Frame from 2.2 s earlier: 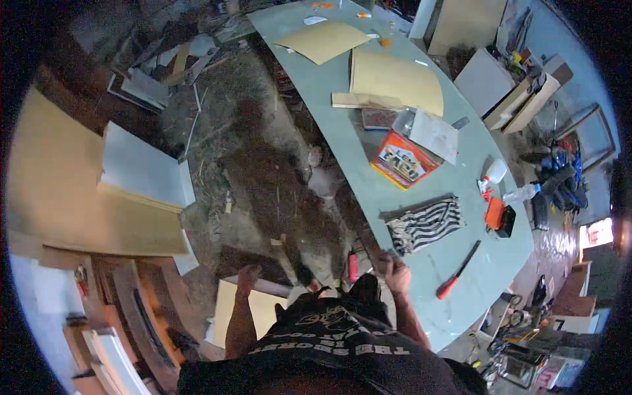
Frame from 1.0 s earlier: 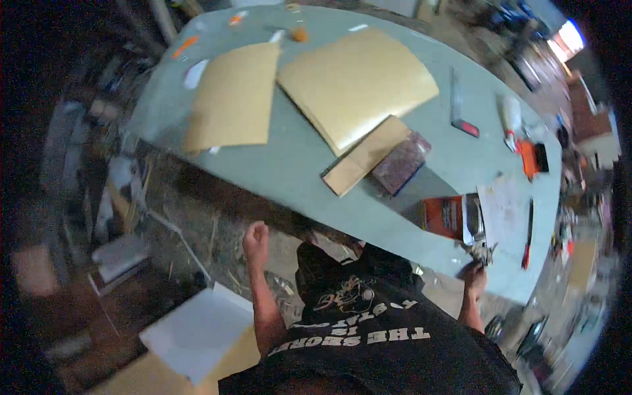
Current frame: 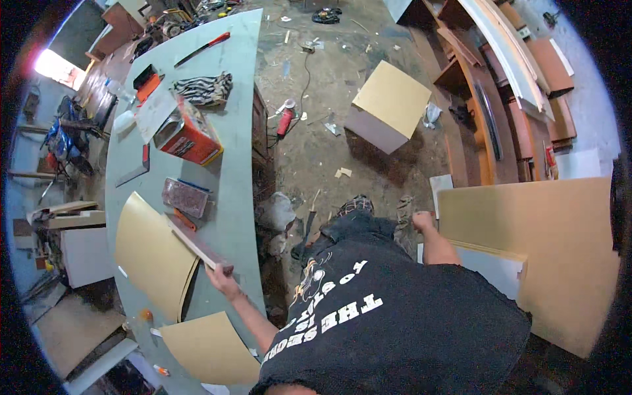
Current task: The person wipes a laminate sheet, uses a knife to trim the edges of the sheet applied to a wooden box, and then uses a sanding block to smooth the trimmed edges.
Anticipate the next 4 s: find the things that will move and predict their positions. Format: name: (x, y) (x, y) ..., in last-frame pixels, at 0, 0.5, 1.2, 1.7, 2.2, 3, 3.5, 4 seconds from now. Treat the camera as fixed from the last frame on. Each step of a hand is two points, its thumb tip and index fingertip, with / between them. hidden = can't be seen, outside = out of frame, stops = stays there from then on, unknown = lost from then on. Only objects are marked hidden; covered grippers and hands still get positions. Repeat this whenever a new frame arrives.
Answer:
long flat sanding block: (199, 247) (320, 193) (452, 132) (458, 144) (411, 121) (422, 105) (424, 107) (415, 116)
wooden box with cream laminate: (388, 105) (388, 105) (388, 105) (388, 105) (394, 100) (407, 98) stops
left hand: (220, 266)/(209, 260) (343, 239)/(327, 214) (425, 142)/(428, 140) (410, 127)/(405, 125) (410, 98)/(411, 89) (416, 99)/(417, 92) stops
right hand: (406, 214)/(406, 219) (391, 167)/(388, 168) (465, 132)/(448, 123) (465, 143)/(453, 138) (415, 119)/(412, 122) (423, 104)/(421, 105) (425, 103)/(422, 105) (420, 115)/(419, 116)

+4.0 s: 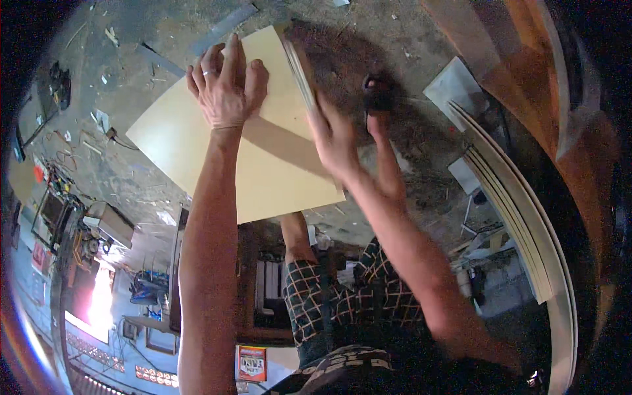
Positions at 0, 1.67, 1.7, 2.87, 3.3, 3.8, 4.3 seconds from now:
long flat sanding block: (309, 104) (368, 203) (365, 192) (205, 65) (230, 88) (184, 117) (204, 103)
wooden box with cream laminate: (252, 133) (245, 147) (230, 154) (213, 180) (197, 169) (188, 169) (186, 168)
left hand: (261, 60)/(240, 34) (253, 64)/(225, 39) (254, 78)/(227, 54) (189, 180)/(167, 178) (152, 160)/(140, 170) stops
right hand: (317, 110)/(318, 91) (370, 189)/(375, 180) (372, 176)/(376, 169) (194, 73)/(195, 53) (213, 95)/(208, 84) (177, 122)/(175, 109) (190, 110)/(189, 99)

